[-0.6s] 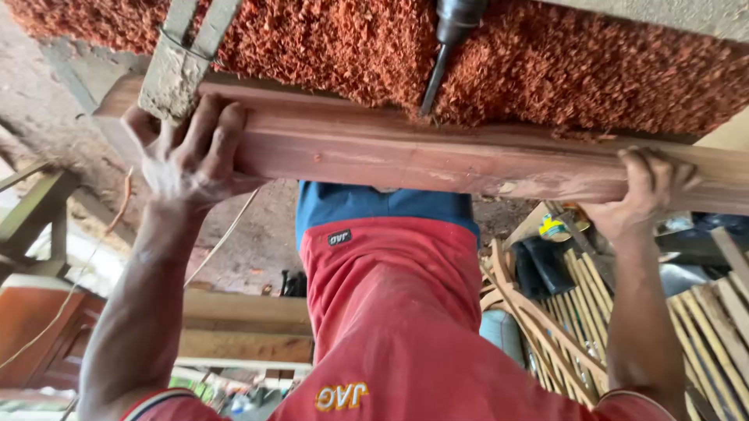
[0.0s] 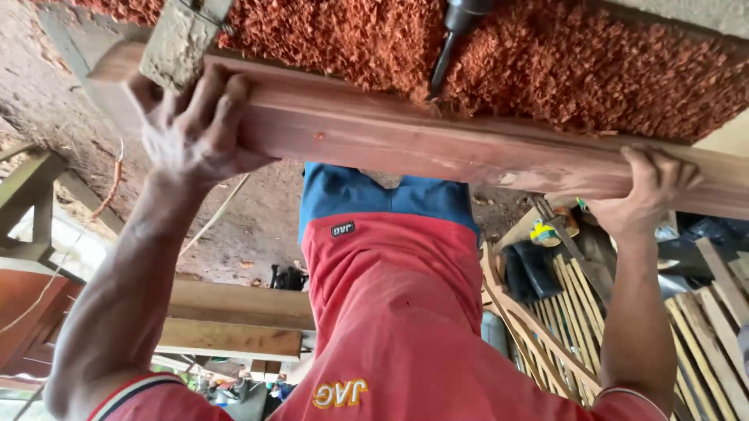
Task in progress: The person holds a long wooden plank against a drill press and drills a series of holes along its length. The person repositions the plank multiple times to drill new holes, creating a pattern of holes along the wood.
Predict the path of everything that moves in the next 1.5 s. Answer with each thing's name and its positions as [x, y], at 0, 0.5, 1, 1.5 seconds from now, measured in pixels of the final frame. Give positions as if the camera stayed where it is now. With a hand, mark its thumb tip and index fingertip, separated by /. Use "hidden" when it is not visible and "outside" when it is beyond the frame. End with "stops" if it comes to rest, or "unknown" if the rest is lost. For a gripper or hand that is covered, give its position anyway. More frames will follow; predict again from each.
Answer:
long reddish wooden plank: [424, 138] [401, 139] [418, 141] [409, 147]
left hand: [281, 126]/[237, 81] [246, 122]/[203, 65] [253, 125]/[212, 72] [238, 130]/[202, 84]
right hand: [555, 195]/[625, 151] [543, 196]/[599, 155] [552, 191]/[609, 150] [541, 213]/[600, 154]

